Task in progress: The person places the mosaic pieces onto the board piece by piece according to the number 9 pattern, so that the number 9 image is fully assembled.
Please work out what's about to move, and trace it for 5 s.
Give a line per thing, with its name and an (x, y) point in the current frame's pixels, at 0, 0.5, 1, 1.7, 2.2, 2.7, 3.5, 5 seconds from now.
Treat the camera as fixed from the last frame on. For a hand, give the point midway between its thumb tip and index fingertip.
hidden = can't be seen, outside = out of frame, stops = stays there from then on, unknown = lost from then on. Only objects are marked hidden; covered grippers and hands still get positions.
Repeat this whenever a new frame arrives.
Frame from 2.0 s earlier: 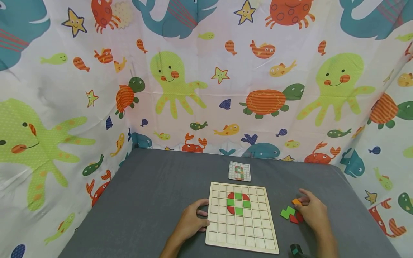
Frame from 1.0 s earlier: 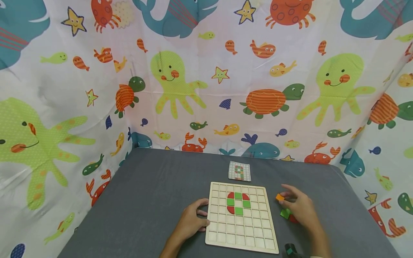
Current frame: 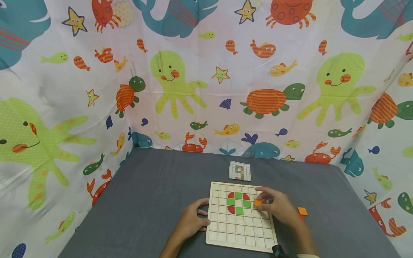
orange square tile: (257, 203) (252, 207) (249, 209) stops
right hand: (257, 197) (250, 201) (248, 204) (246, 206) (247, 205) (259, 200) (280, 198) (292, 201)

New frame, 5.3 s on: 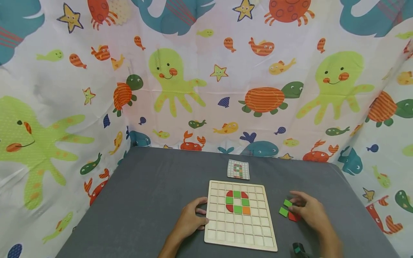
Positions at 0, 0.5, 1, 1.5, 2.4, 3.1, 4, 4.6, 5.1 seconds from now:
green square tile: (288, 204) (287, 203) (274, 201) (264, 204) (252, 215) (249, 218) stops
right hand: (289, 199) (288, 198) (276, 196) (266, 199) (253, 210) (250, 212) (256, 208) (272, 204) (280, 205)

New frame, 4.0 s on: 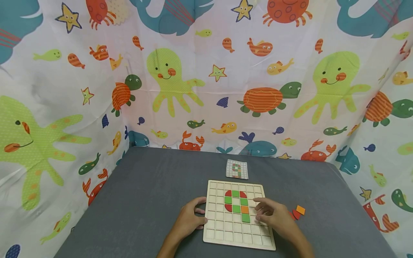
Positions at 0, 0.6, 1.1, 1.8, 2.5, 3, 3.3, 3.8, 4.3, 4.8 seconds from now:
green square tile: (282, 211) (282, 211) (282, 211) (282, 211) (272, 210) (261, 214) (256, 217) (251, 222) (248, 224) (247, 226)
right hand: (255, 207) (270, 204) (278, 205) (282, 206) (272, 205) (260, 209) (256, 211) (250, 215) (247, 218) (246, 217)

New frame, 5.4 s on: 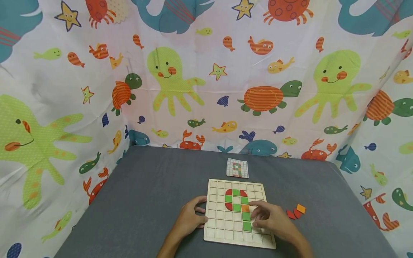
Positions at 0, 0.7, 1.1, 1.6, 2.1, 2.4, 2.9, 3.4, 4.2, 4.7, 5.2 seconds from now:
red quarter-circle tile: (290, 214) (290, 214) (290, 214) (290, 214) (288, 215) (286, 215) (285, 214) (274, 213) (256, 225) (250, 232) (249, 236)
right hand: (251, 212) (275, 204) (287, 204) (293, 208) (288, 208) (285, 208) (282, 207) (272, 207) (253, 217) (247, 225) (245, 228)

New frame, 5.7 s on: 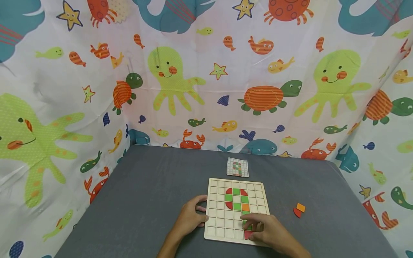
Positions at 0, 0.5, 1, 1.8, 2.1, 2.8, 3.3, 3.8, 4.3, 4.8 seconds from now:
orange square tile: (301, 207) (301, 207) (301, 207) (301, 207) (301, 207) (301, 207) (301, 207) (301, 207) (296, 204) (280, 204)
right hand: (244, 226) (246, 224) (255, 209) (275, 195) (283, 196) (300, 200) (303, 203) (303, 203) (298, 201) (281, 200)

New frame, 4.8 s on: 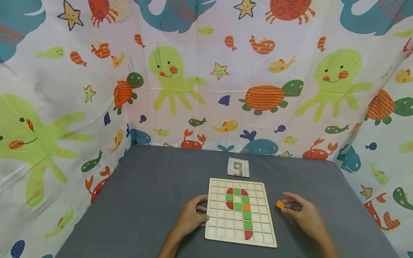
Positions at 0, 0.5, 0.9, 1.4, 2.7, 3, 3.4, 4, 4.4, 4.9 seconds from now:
orange square tile: (281, 204) (266, 208) (258, 211) (247, 220) (239, 234) stops
right hand: (282, 201) (268, 203) (259, 206) (247, 215) (238, 225) (238, 225) (246, 212) (271, 200) (284, 198) (293, 203)

